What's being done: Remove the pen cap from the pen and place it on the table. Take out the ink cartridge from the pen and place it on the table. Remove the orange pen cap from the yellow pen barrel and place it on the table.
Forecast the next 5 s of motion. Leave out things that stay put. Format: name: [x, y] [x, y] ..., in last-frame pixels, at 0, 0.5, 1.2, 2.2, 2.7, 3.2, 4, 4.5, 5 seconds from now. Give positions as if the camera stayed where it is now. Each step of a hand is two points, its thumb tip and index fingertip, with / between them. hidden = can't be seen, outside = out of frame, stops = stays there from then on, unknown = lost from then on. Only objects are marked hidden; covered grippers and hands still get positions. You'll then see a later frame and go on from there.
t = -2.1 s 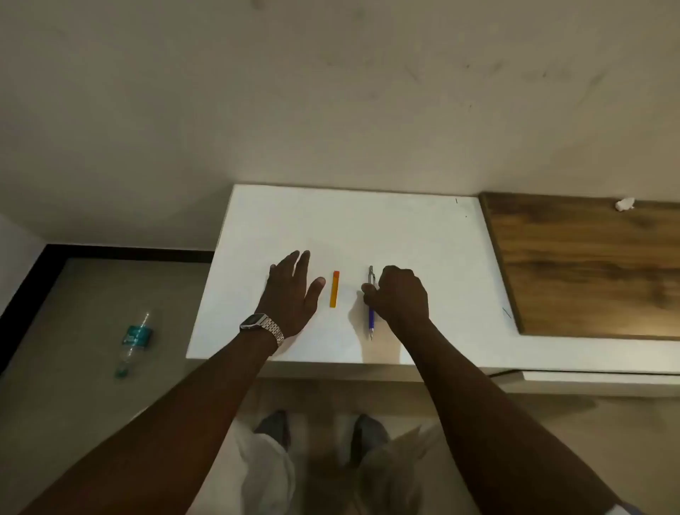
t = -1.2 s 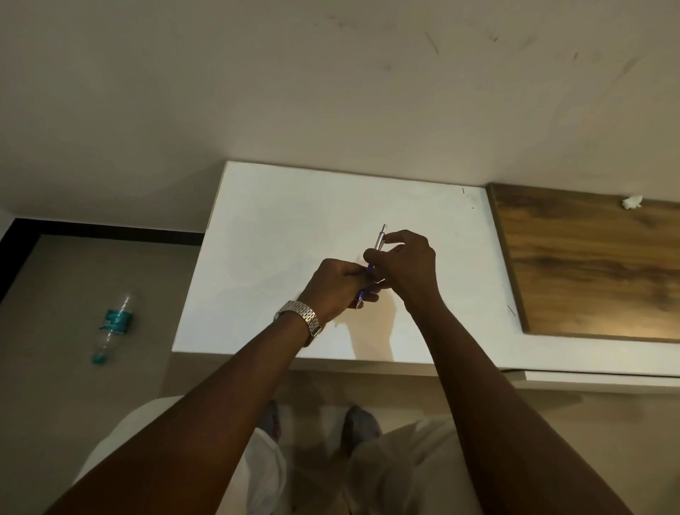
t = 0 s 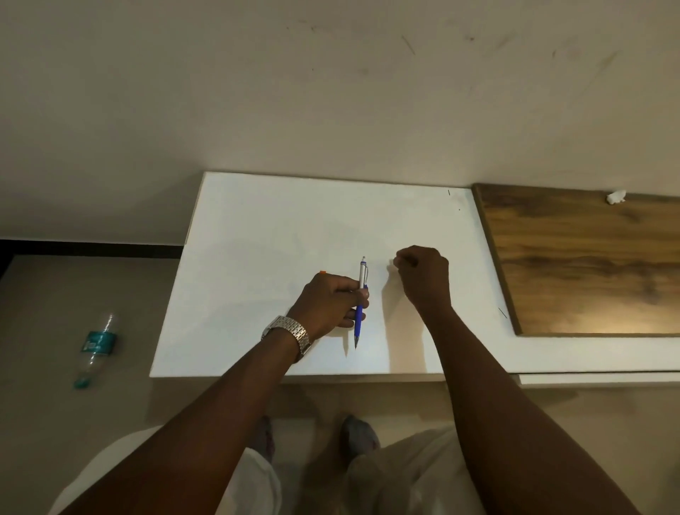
yellow barrel tube: [320, 286] [320, 286] [320, 286] [320, 286] [319, 286] [319, 286] [303, 287] [293, 281] [298, 286]
small silver pen cap: [383, 256] [398, 262] stops
left hand: [364, 293]/[368, 292] [366, 291]/[369, 290] [367, 302]/[370, 302] [364, 305]/[358, 307] [368, 299]/[352, 309] [322, 296]/[313, 292] [309, 284]/[307, 283] [300, 275]/[297, 276] [303, 280]/[302, 287]
right hand: [404, 262]/[399, 259] [398, 265]/[401, 258] [398, 275]/[403, 281] [357, 284]/[365, 284] [358, 277]/[367, 283] [346, 264]/[352, 269] [327, 258]/[323, 261] [313, 266]/[310, 265] [314, 255]/[309, 261]

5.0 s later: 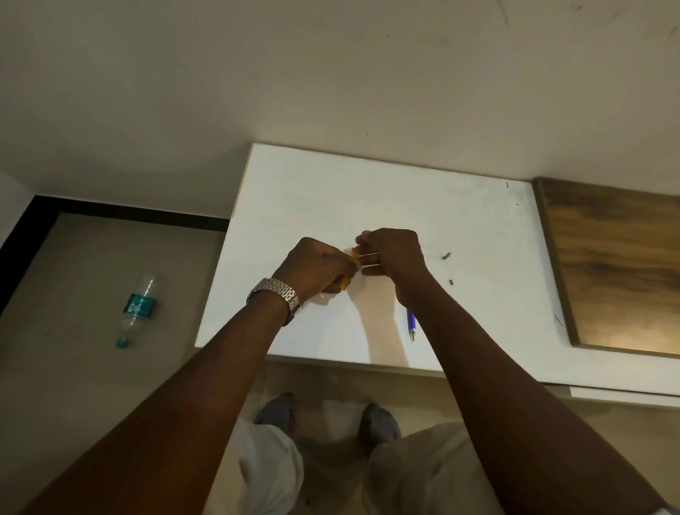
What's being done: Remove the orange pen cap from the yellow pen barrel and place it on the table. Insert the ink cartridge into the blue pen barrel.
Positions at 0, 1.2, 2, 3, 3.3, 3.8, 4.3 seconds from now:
blue and silver pen: [411, 319] [411, 319] [411, 319] [426, 279] [428, 270] [426, 267] [427, 254]
yellow barrel tube: [348, 271] [351, 291] hidden [358, 274] [358, 274] hidden hidden
thin dark refill: hidden [408, 248] hidden [453, 212] [460, 206] [442, 217] hidden
left hand: [353, 265]/[352, 272] [364, 290]/[346, 291] [413, 264]/[416, 268] [430, 277]/[418, 275] [430, 274]/[421, 273] [427, 269]/[419, 268] [427, 260]/[425, 247]
right hand: [365, 239]/[359, 246] [421, 234]/[422, 229] [417, 241]/[418, 239] [445, 213]/[440, 227] [453, 206]/[448, 219] [439, 227]/[439, 232] [445, 226]/[443, 226]

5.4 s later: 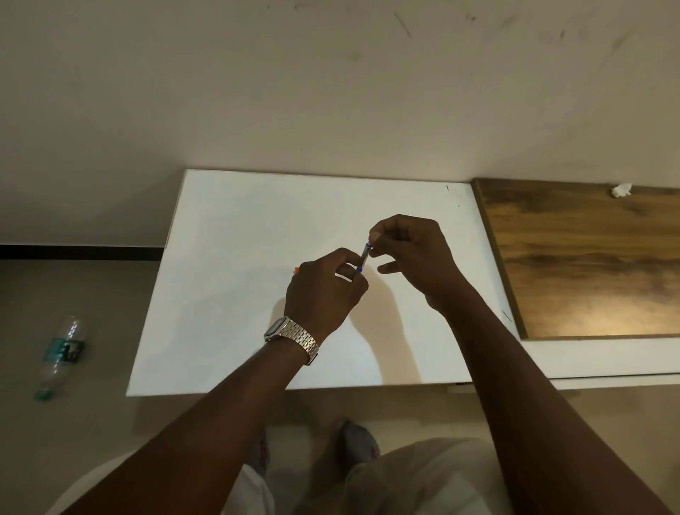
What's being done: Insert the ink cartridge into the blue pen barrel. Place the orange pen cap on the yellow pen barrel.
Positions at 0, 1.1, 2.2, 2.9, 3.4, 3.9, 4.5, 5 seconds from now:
blue and silver pen: [359, 271] [356, 266] [359, 270] [358, 269] [359, 268] [368, 291] [374, 308] [375, 307]
small silver pen cap: hidden [392, 265] [373, 233] [373, 237] [371, 242] [370, 245] [372, 268] [375, 267]
left hand: [362, 276]/[360, 265] [357, 271]/[358, 263] [360, 275]/[360, 265] [359, 274]/[360, 266] [360, 269]/[360, 262] [379, 287]/[364, 273] [384, 309]/[370, 295] [380, 303]/[361, 290]
right hand: [379, 241]/[374, 242] [402, 244]/[398, 238] [386, 232]/[373, 229] [382, 232]/[371, 233] [381, 235]/[370, 241] [370, 262]/[373, 247] [373, 285]/[377, 281] [381, 279]/[384, 277]

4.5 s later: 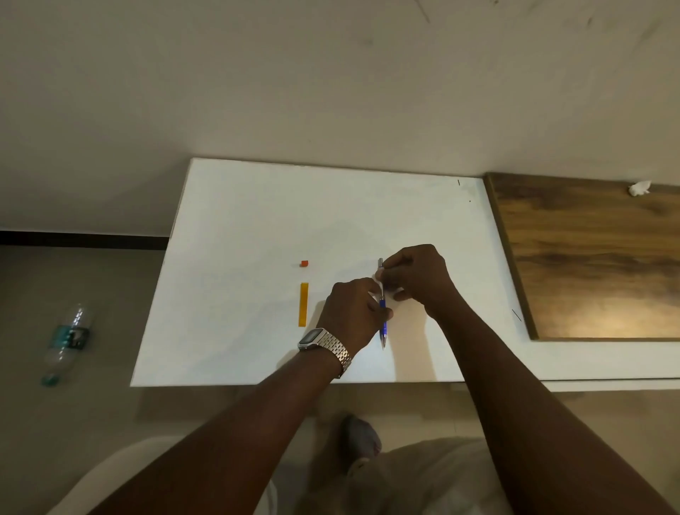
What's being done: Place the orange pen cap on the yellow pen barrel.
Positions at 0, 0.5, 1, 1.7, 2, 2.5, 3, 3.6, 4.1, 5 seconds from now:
yellow barrel tube: [303, 305] [303, 305] [302, 305] [296, 275] [305, 273] [310, 270] [311, 271] [310, 275] [311, 280] hidden
small orange cap: [304, 263] [304, 263] [306, 264] hidden hidden hidden hidden [319, 263] [316, 269] hidden
left hand: [392, 305]/[378, 290] [389, 298]/[369, 284] [313, 293]/[284, 288] [309, 280]/[297, 271] [319, 276]/[308, 265] [323, 273]/[312, 263] [323, 274]/[313, 267] [327, 278]/[312, 273] [323, 287]/[310, 283] [335, 268]/[326, 262]
right hand: [381, 280]/[386, 276] [390, 274]/[393, 272] [316, 260]/[314, 250] [312, 256]/[308, 260] [321, 252]/[315, 256] [322, 248]/[321, 252] [324, 251]/[321, 253] [332, 266]/[316, 261] [361, 240]/[357, 236] [381, 276]/[389, 280]

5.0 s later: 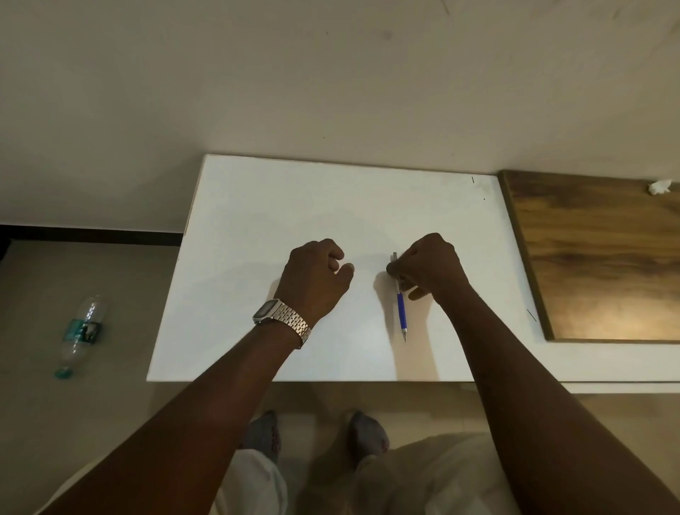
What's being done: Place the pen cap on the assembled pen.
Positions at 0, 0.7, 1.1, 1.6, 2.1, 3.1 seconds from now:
blue and silver pen: [401, 297] [378, 249] [374, 247] [372, 249] [372, 269] [375, 287]
small silver pen cap: [394, 256] [381, 198] [377, 196] [376, 198] [377, 224] [373, 248]
left hand: [350, 265]/[341, 259] [380, 265]/[385, 264] [378, 263]/[380, 261] [377, 265]/[379, 261] [379, 280]/[373, 282] [384, 297]/[370, 303]
right hand: [395, 274]/[403, 278] [381, 229]/[378, 193] [373, 229]/[374, 192] [373, 229]/[373, 194] [373, 254]/[380, 246] [374, 274]/[379, 273]

